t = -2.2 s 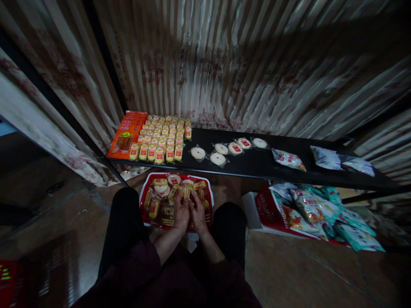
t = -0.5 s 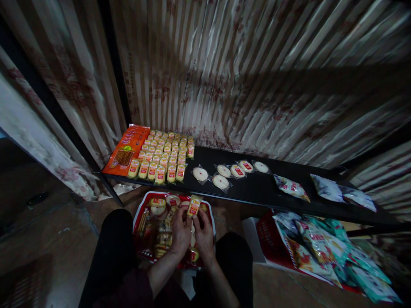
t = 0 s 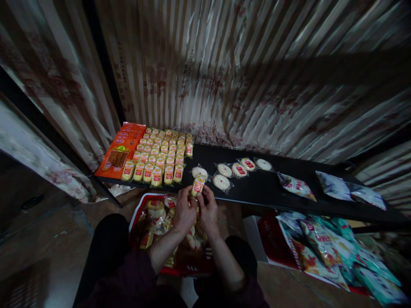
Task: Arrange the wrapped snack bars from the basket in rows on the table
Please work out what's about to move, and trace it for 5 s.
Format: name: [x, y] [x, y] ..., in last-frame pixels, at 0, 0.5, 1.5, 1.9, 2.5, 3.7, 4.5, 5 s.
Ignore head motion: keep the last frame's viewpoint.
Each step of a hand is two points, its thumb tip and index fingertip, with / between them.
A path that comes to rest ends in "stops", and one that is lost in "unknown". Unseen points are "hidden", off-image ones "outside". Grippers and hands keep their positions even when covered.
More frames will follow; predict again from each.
yellow wrapped snack bar with red label: [198, 186] [199, 166] [197, 154] [193, 151] [190, 153] stops
left hand: [192, 199]/[195, 188] [196, 181]/[197, 169] [198, 164]/[198, 156] [198, 160]/[199, 156] [197, 160]/[198, 156] [196, 159]/[196, 155] [201, 171]/[204, 167] [191, 210]/[197, 206]
right hand: [200, 194]/[202, 186] [200, 172]/[201, 167] [198, 161]/[200, 154] [196, 159]/[196, 152] [193, 159]/[192, 155] [194, 158]/[192, 153] [200, 172]/[196, 165] [192, 211]/[185, 199]

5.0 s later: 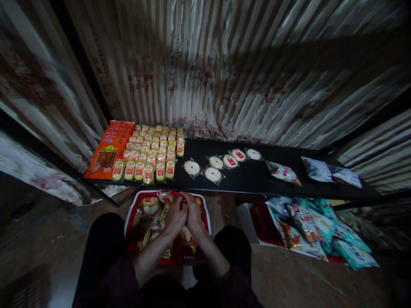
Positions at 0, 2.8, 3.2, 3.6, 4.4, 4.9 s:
left hand: [183, 204]/[189, 199] [172, 211]/[172, 207] [172, 213]/[171, 211] [175, 219]/[174, 207] [176, 222]/[175, 217] [175, 225]/[176, 217]
right hand: [184, 204]/[177, 193] [181, 229]/[181, 219] [185, 224]/[184, 221] [182, 227]/[182, 225] [183, 227]/[183, 217] [185, 226]/[184, 219]

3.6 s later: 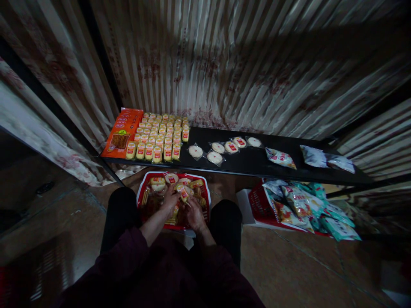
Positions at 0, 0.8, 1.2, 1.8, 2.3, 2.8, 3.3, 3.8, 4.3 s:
yellow wrapped snack bar with red label: [184, 194] [184, 196] [184, 195] [187, 194] [187, 189] [187, 187] [186, 184] stops
right hand: [188, 199]/[187, 198] [188, 198]/[188, 192] [189, 198]/[189, 193] [191, 198]/[191, 195] [192, 190]/[192, 184] [191, 189]/[193, 182] [190, 192]/[190, 186] [192, 193]/[192, 187] [191, 191]/[193, 182]

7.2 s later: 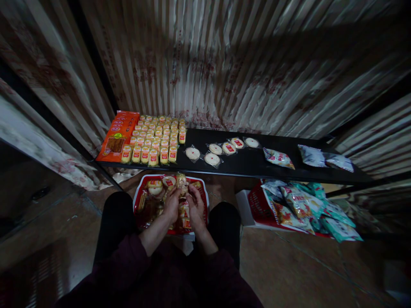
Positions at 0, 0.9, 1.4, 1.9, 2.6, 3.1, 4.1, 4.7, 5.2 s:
yellow wrapped snack bar with red label: [182, 182] [184, 190] [190, 189] [190, 178] [186, 154] [193, 152] [187, 140] [187, 139] [183, 140]
left hand: [182, 188]/[184, 186] [181, 194]/[184, 190] [185, 199]/[186, 192] [185, 189]/[186, 183] [183, 165]/[182, 158] [189, 161]/[188, 154] [185, 148]/[188, 143] stops
right hand: [188, 194]/[189, 186] [184, 199]/[184, 192] [191, 196]/[191, 190] [191, 186]/[191, 181] [187, 155]/[188, 154] [195, 152]/[194, 152] [187, 142]/[188, 142] [188, 140]/[188, 141] [184, 142]/[185, 141]

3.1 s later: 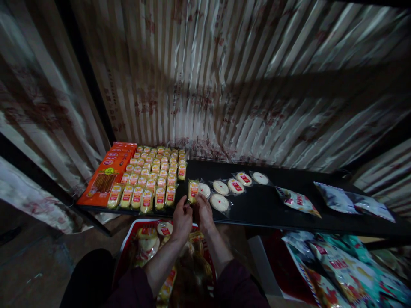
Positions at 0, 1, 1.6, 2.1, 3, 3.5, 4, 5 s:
yellow wrapped snack bar with red label: [193, 191] [185, 176] [186, 174] [181, 175] stops
left hand: [188, 206]/[187, 195] [184, 189]/[187, 182] [187, 188]/[186, 180] [185, 188]/[184, 179] [185, 189]/[183, 180] [185, 188]/[183, 180] [185, 194]/[185, 187] [158, 276]/[161, 264]
right hand: [195, 194]/[194, 193] [186, 180]/[187, 179] [186, 177]/[187, 177] [183, 179]/[183, 177] [184, 180]/[183, 173] [184, 180]/[183, 172] [187, 188]/[184, 181] [175, 268]/[170, 259]

